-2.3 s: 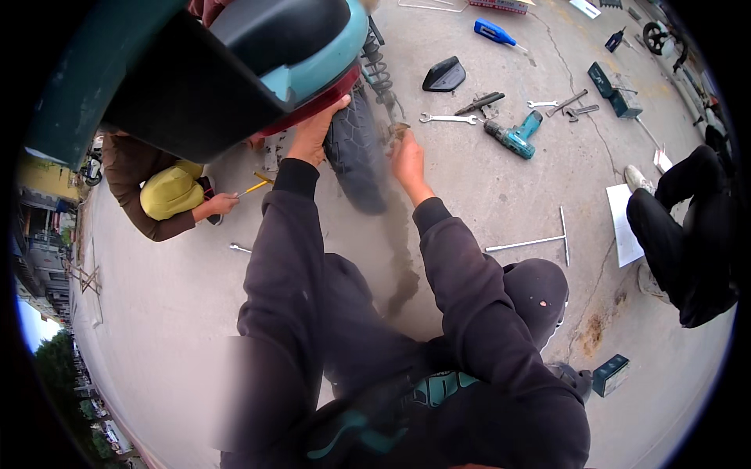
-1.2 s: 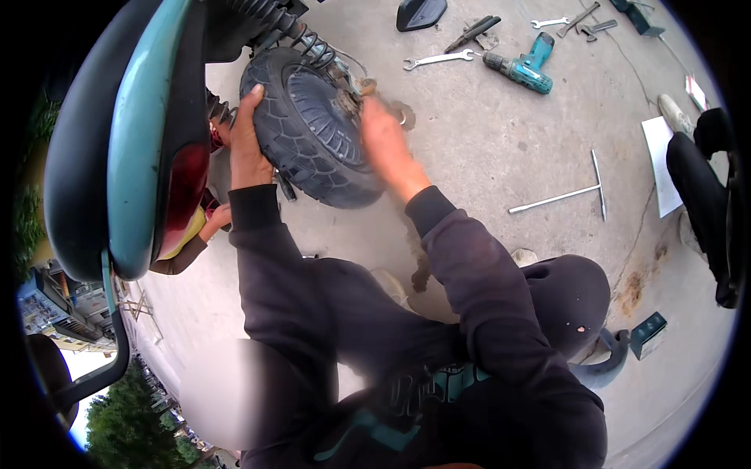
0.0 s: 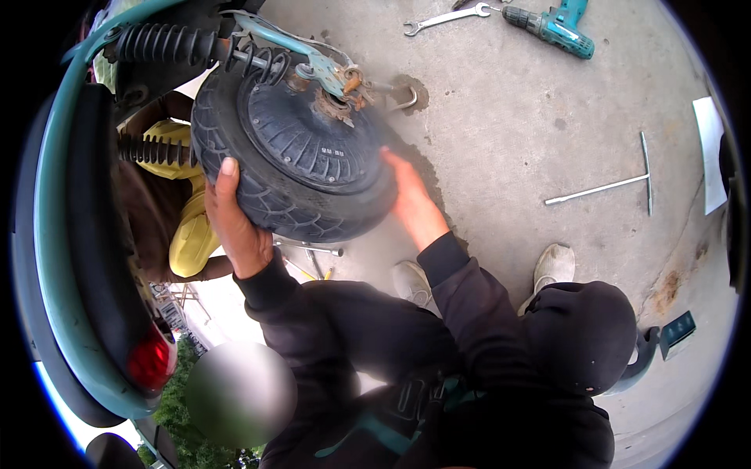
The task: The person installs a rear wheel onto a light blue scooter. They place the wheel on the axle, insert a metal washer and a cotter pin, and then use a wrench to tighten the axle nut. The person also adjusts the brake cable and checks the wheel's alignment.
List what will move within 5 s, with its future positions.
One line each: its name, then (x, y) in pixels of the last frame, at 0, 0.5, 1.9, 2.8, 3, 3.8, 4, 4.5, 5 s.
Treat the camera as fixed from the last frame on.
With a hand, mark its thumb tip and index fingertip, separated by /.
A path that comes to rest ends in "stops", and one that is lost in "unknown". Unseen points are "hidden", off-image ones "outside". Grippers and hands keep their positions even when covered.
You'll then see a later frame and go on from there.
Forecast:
small metal axle adjuster bolt: hidden hidden hidden hidden hidden (355, 95) (356, 101) (350, 103) (349, 126)
left hand: (219, 164)/(231, 146) (223, 184)/(229, 160) (247, 120)/(211, 108) (235, 127)/(199, 107) (234, 129)/(198, 111) (232, 132)/(201, 112) (233, 131)/(202, 112) (235, 125)/(202, 107) (217, 108)/(202, 100)
right hand: (384, 146)/(370, 154) (386, 148)/(373, 155) (338, 63)/(349, 77) (326, 41)/(340, 38) (378, 63)/(384, 54) (361, 100)/(367, 88) (362, 105)/(366, 98) (351, 109)/(357, 101) (359, 129)/(369, 108)

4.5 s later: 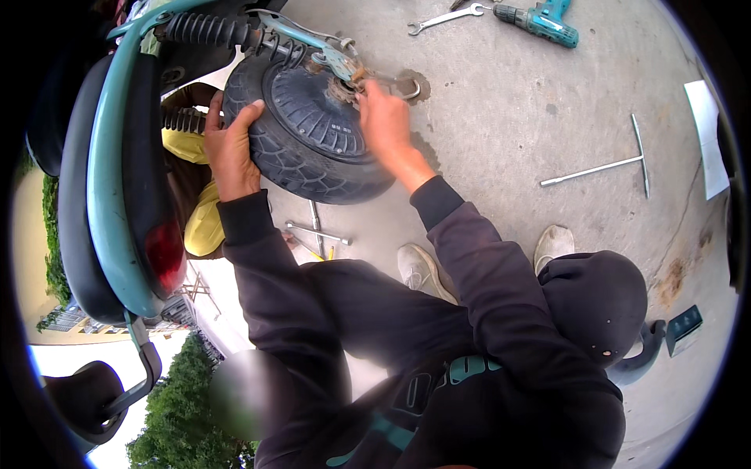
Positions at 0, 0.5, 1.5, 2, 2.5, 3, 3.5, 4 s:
small metal axle adjuster bolt: (358, 91) (356, 112) (352, 111) (350, 111) (359, 94) (357, 84) stops
left hand: (260, 102)/(231, 89) (245, 89)/(231, 84) (233, 109)/(239, 97) (380, 106)/(371, 108) (365, 87)/(370, 86) (365, 86)/(364, 86) (358, 86)/(355, 85) (367, 88)/(362, 88)
right hand: (359, 96)/(364, 90) (365, 114)/(375, 97) (383, 137)/(368, 144) (367, 163)/(366, 149) (384, 183)/(382, 173) (387, 176)/(385, 168) stops

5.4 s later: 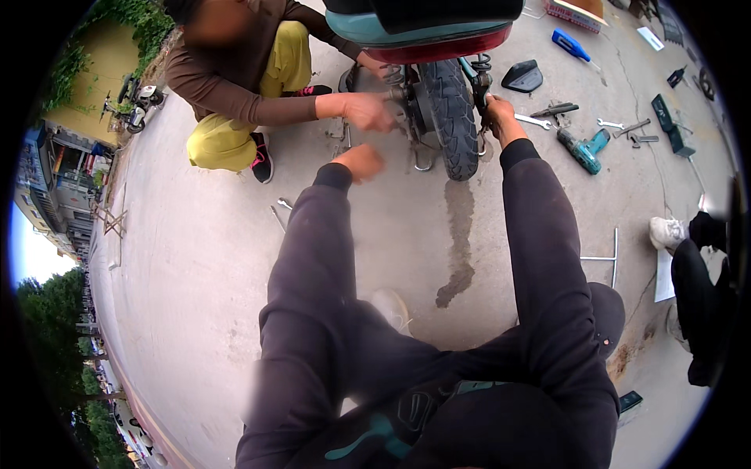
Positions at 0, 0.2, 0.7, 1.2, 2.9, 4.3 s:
black scooter wheel with hub motor: (451, 117) (451, 117) (451, 117) (451, 117) (447, 114) (428, 105)
left hand: (378, 167)/(376, 167) (369, 146)/(367, 146) (370, 153)/(367, 154) (376, 156)/(373, 157) (414, 103)/(418, 101) (386, 114)/(394, 111)
right hand: (480, 91)/(478, 97) (490, 92)/(486, 93) (491, 92)/(486, 90) (494, 93)/(487, 96) (507, 90)/(499, 92) (487, 109)/(485, 113)

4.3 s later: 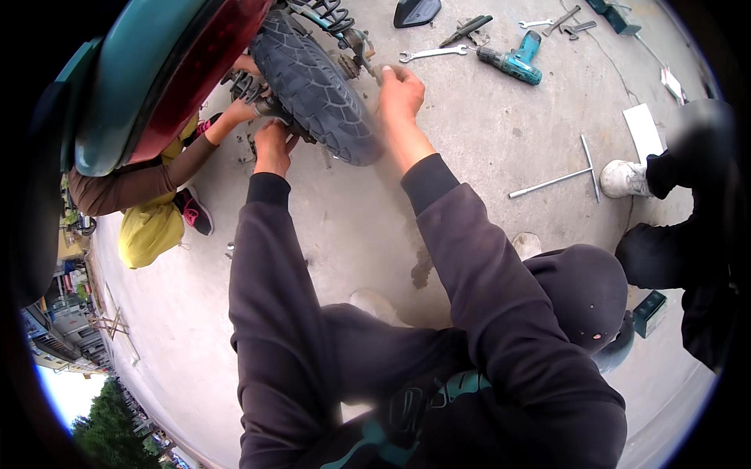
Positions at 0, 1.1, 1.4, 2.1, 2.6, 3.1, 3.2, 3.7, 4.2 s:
metal axle nut: hidden (365, 31) (365, 31) (365, 31) (365, 31) (361, 41) (360, 43) (357, 52) (367, 49)
left hand: (279, 122)/(286, 114) (258, 147)/(257, 138) (310, 151)/(296, 136) (303, 23)/(298, 29) (315, 36)/(314, 42) (312, 36)/(316, 43) (310, 41)/(316, 48) (333, 42)/(316, 71) (373, 85)/(372, 104)
right hand: (380, 67)/(381, 72) (432, 96)/(434, 98) (416, 50)/(409, 57) (539, 41)/(535, 48) outside (381, 18)/(360, 19) (374, 32)/(357, 38) (368, 52)/(360, 54) (373, 49)/(361, 48)

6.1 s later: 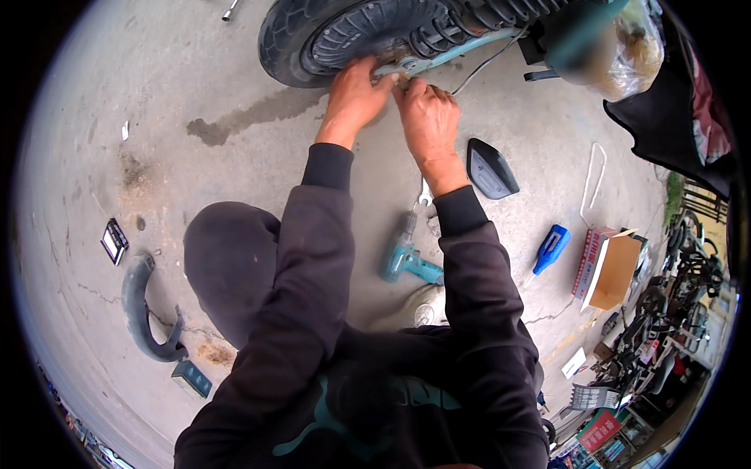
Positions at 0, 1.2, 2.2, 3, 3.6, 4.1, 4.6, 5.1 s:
metal axle nut: (401, 80) (427, 86) (416, 80) stops
left hand: (393, 75)/(375, 67) (407, 86)/(423, 80) (398, 86)/(423, 79) (425, 104)/(453, 92) (441, 108)/(459, 100) (445, 109)/(464, 103) (428, 113)/(443, 102) (421, 103)/(447, 95)
right hand: (393, 92)/(414, 97) (438, 111)/(435, 93) (415, 93)/(428, 88) (402, 86)/(430, 94) (398, 87)/(425, 92) (402, 84)/(428, 96) (394, 87)/(419, 90) (401, 85)/(426, 102)

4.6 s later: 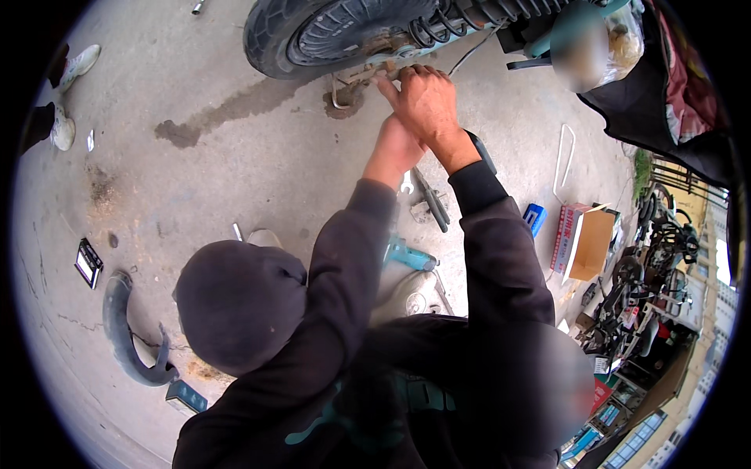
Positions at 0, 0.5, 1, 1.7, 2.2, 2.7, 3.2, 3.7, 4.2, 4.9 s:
left hand: (407, 102)/(423, 92) (405, 93)/(430, 84) (388, 90)/(429, 84) (383, 90)/(429, 80) (383, 96)/(421, 88) (381, 90)/(421, 76) (376, 93)/(419, 81) (374, 92)/(420, 79) (368, 90)/(413, 76) (367, 66)/(391, 76)
right hand: (379, 77)/(403, 80) (384, 75)/(408, 91) (385, 72)/(408, 85) (376, 71)/(404, 83) (379, 73)/(393, 81) (383, 75)/(403, 79) (384, 77)/(403, 86) (388, 77)/(407, 84) (391, 79)/(411, 76) (395, 90)/(409, 82)

